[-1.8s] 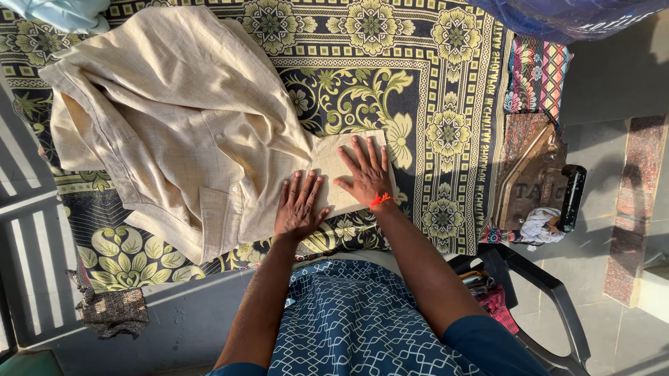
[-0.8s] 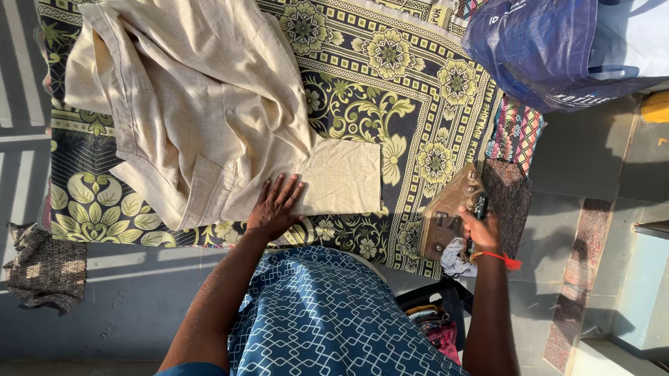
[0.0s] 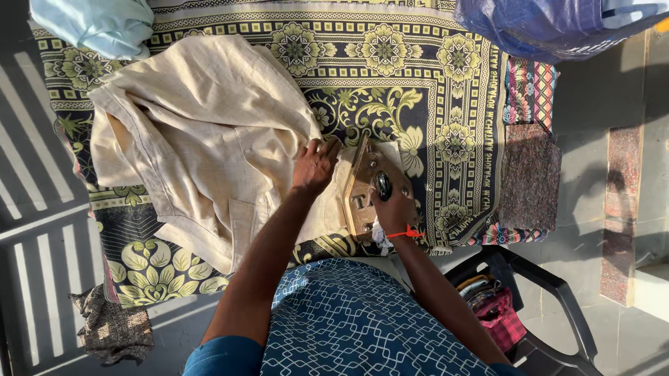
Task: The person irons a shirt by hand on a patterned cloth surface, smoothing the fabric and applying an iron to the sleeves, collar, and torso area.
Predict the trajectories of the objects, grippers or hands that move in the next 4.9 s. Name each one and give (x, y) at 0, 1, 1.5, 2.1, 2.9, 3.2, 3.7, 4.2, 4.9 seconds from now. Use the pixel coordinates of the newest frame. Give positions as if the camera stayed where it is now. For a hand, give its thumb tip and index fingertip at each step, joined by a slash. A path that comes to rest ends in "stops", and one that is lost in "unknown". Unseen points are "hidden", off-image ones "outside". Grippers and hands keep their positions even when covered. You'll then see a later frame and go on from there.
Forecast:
beige short-sleeved shirt: (214, 146) (224, 145) (222, 140) (220, 143) (218, 142) (220, 146) (224, 137) (225, 141) (218, 141)
brass iron with black handle: (374, 190) (372, 149) (362, 179) (371, 148) (359, 200) (372, 162) (386, 155) (364, 178) (363, 180)
left hand: (332, 160)/(338, 146) (311, 232)/(313, 226) (307, 226)/(312, 225) (305, 229)/(311, 224) (308, 239)/(313, 231) stops
right hand: (373, 188)/(388, 177) (367, 144)/(378, 155) (359, 182)/(372, 182) (365, 142)/(379, 143) (355, 196)/(367, 194) (370, 154)/(386, 155) (380, 150)/(388, 158) (363, 171)/(374, 175) (362, 175)/(373, 177)

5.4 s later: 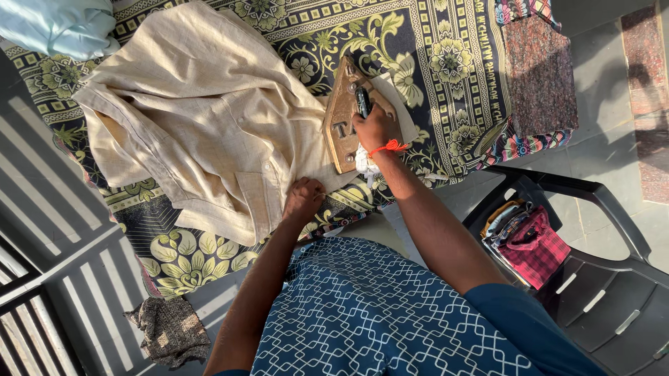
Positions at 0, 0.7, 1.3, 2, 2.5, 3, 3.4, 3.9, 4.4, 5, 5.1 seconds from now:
beige short-sleeved shirt: (209, 123) (215, 124) (229, 127) (218, 181) (288, 142) (270, 153) (264, 160) (270, 147) (255, 143) (266, 145) (265, 145)
brass iron with black handle: (355, 117) (389, 114) (470, 93) (480, 96) stops
left hand: (324, 198)/(321, 192) (327, 201)/(324, 193) (329, 193)/(326, 188) (211, 295)/(199, 303) (264, 62)/(262, 42) (343, 187)/(333, 169) (332, 187)/(337, 183) (333, 118)/(330, 104) (318, 72)/(314, 71) (352, 156)/(342, 143) (346, 162)/(340, 147)
right hand: (356, 115)/(367, 115) (393, 110)/(404, 102) (482, 84)/(502, 58) (351, 205)/(346, 204) (408, 96)/(405, 81) (388, 118)/(388, 95) (376, 119)/(372, 119) (401, 139)/(407, 126) (403, 86)/(407, 71) (381, 149)/(381, 132) (389, 141)/(384, 133)

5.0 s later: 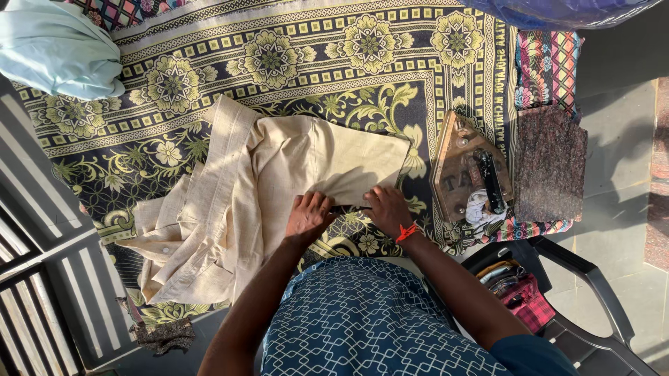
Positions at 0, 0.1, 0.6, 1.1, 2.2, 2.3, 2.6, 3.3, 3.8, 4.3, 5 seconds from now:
beige short-sleeved shirt: (249, 196) (249, 195) (245, 200) (245, 199) (243, 191) (240, 187) (242, 202) (240, 201) (232, 197) (245, 205) (239, 203)
brass iron with black handle: (473, 172) (473, 172) (473, 172) (473, 172) (473, 172) (473, 172) (457, 169) (369, 175) (358, 152) (363, 159) (348, 127)
left hand: (335, 214)/(327, 199) (329, 218)/(325, 202) (353, 211)/(352, 189) (338, 197)/(334, 164) (314, 147)/(307, 114) (317, 164)/(310, 133) (326, 223)/(319, 195) (303, 122)/(293, 113) (286, 122)/(288, 112) (317, 207)/(312, 197) (319, 212)/(310, 201)
right hand: (364, 212)/(367, 196) (374, 204)/(370, 197) (382, 204)/(377, 198) (329, 196)/(333, 175) (407, 147)/(429, 124) (439, 147)/(468, 128) (455, 173)/(463, 172) (362, 190)/(372, 187) (350, 155)/(359, 150) (359, 162)/(364, 159) (344, 125)/(354, 122)

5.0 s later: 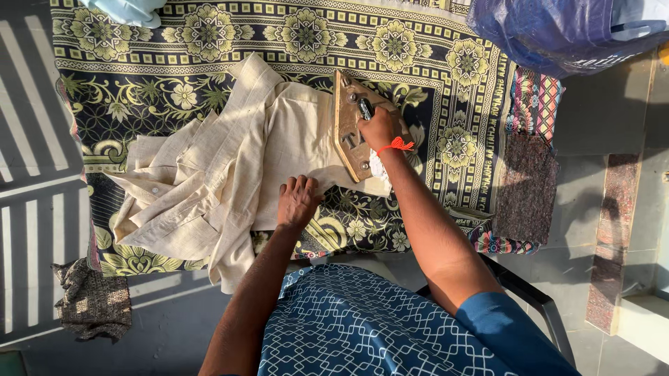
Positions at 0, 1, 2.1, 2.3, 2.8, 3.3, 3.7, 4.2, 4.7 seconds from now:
beige short-sleeved shirt: (243, 169) (245, 168) (248, 176) (249, 173) (255, 168) (250, 166) (251, 173) (265, 165) (301, 176)
brass iron with black handle: (362, 125) (372, 138) (434, 203) (466, 247) (571, 234) (609, 199) (581, 204) stops
left hand: (317, 198)/(312, 185) (310, 193)/(310, 186) (308, 195)/(310, 192) (309, 196)/(309, 192) (312, 198)/(313, 194) (309, 199)/(308, 192) (311, 202)/(310, 194) (326, 207)/(328, 195) (285, 172)/(262, 150)
right hand: (360, 121)/(369, 121) (365, 128)/(375, 130) (425, 197)/(430, 202) (460, 243)/(466, 233) (555, 236)/(558, 241) (580, 186)/(613, 178) (465, 276)/(486, 253) (386, 202)/(386, 186) unknown

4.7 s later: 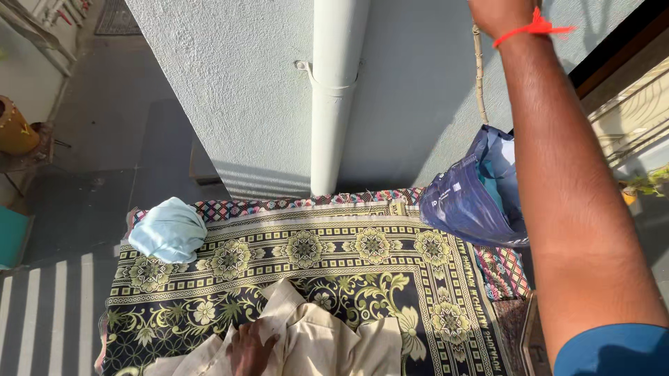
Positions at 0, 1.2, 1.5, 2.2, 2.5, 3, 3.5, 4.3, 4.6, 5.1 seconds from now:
beige short-sleeved shirt: (293, 339) outside (299, 360) (311, 305) (308, 308) (303, 304) (303, 313) outside (308, 353) (299, 278)
left hand: (277, 338)/(257, 319) outside outside outside outside/(283, 373) (291, 368)/(295, 359) outside/(301, 366) outside (236, 264)/(233, 263) (258, 364)/(243, 353)
right hand: (436, 7)/outside outside (417, 362)/(401, 352) (414, 345)/(420, 348) (417, 342)/(419, 326) (411, 350)/(411, 344) (411, 351)/(414, 348) unknown

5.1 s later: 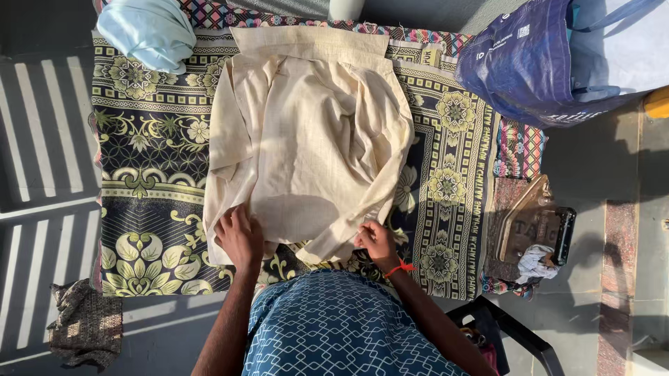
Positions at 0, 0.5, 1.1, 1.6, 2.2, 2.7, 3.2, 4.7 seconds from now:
beige short-sleeved shirt: (308, 146) (299, 143) (289, 168) (299, 172) (305, 185) (64, 294) (299, 171) (320, 194)
left hand: (256, 217)/(242, 204) (252, 240)/(222, 226) (80, 252)/(75, 242) (188, 261)/(186, 269) (227, 286)/(203, 274) outside (422, 267)/(428, 243) (171, 162)/(170, 171)
right hand: (360, 229)/(358, 227) (334, 244)/(345, 236) (498, 226)/(496, 222) (393, 244)/(410, 245) (557, 210)/(581, 205) (319, 26)/(299, 18) (489, 23)/(465, 8) (480, 252)/(481, 257)

